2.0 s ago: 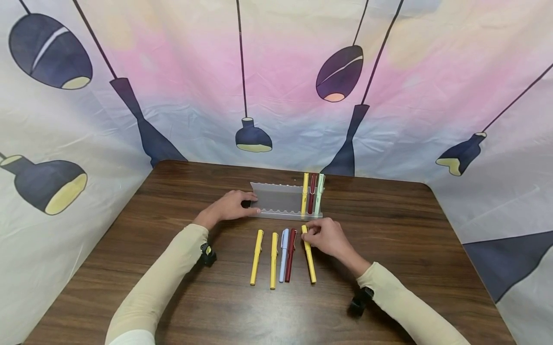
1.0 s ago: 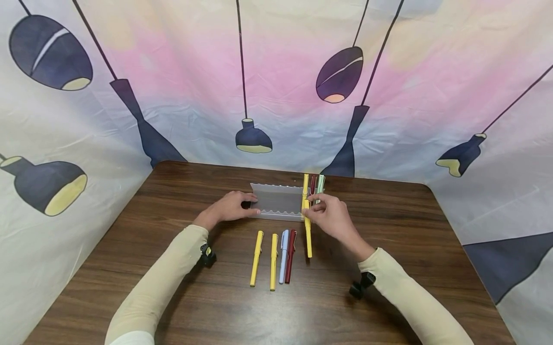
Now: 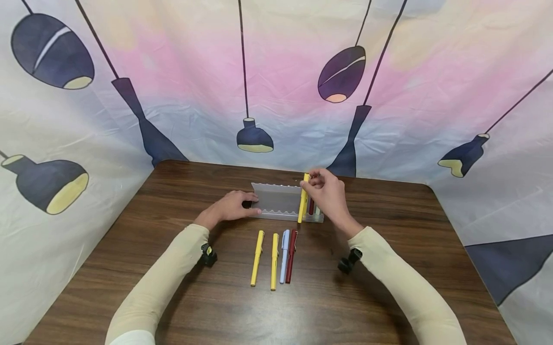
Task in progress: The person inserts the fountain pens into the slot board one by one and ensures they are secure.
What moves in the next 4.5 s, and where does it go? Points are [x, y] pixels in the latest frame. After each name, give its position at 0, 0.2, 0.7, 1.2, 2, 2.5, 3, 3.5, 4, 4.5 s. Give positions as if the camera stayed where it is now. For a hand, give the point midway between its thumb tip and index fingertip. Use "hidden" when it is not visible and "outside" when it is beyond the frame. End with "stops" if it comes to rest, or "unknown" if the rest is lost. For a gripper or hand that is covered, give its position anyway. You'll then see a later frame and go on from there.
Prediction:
right hand: [297, 179] [296, 176] [295, 174] [293, 179] [291, 179] [293, 179] [293, 178] [296, 182] [298, 195] [296, 217]

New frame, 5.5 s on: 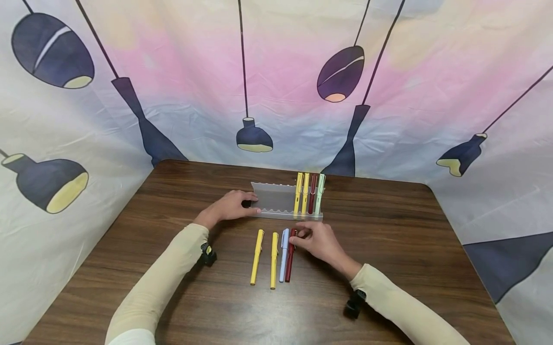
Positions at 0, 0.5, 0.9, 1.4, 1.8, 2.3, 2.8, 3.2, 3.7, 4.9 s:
dark red fountain pen: [290, 255] [291, 255] [290, 255] [292, 256] [295, 256] [298, 253] [299, 247] [298, 239] [297, 228] [296, 195]
right hand: [285, 235] [283, 235] [283, 236] [283, 237] [285, 236] [287, 234] [290, 227] [289, 218] [288, 206] [289, 177]

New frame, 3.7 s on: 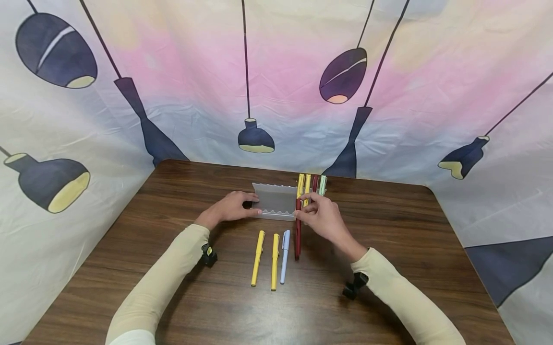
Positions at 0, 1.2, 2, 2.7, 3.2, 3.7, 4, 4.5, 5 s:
dark red fountain pen: [298, 229] [298, 196] [294, 191] stops
right hand: [290, 207] [290, 178] [287, 174] [284, 180] [283, 182] [285, 181] [285, 180] [286, 180] [292, 188]

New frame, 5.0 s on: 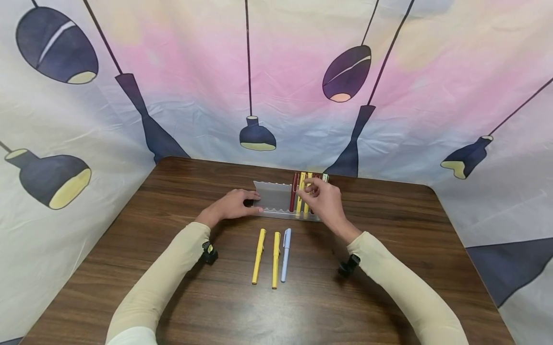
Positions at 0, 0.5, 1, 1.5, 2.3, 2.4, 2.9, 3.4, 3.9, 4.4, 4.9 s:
right hand: [293, 187] [290, 208] [284, 223] [280, 231] [276, 235] [276, 236] stops

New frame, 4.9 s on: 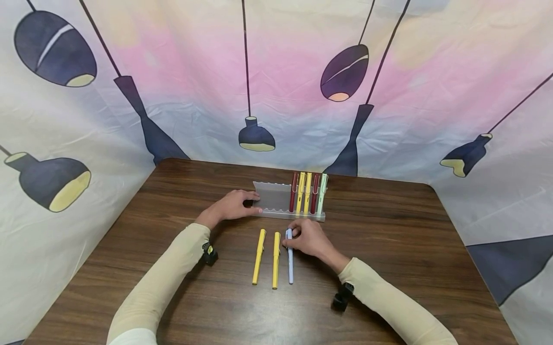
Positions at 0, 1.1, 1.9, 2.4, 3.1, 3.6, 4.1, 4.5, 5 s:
light blue fountain pen: [290, 256] [294, 243] [295, 216] [293, 201] [289, 190] stops
right hand: [278, 239] [283, 221] [288, 196] [285, 183] [283, 173] [281, 176] stops

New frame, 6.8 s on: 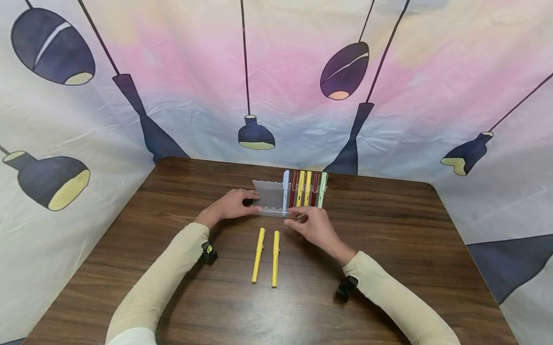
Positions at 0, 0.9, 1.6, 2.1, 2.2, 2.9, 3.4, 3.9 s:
yellow fountain pen: [276, 259] [275, 258] [275, 258] [275, 259] [276, 258] [279, 258] [281, 252] [283, 243]
right hand: [279, 217] [267, 235] [265, 235] [265, 237] [265, 237] [266, 236] [268, 231] [271, 220]

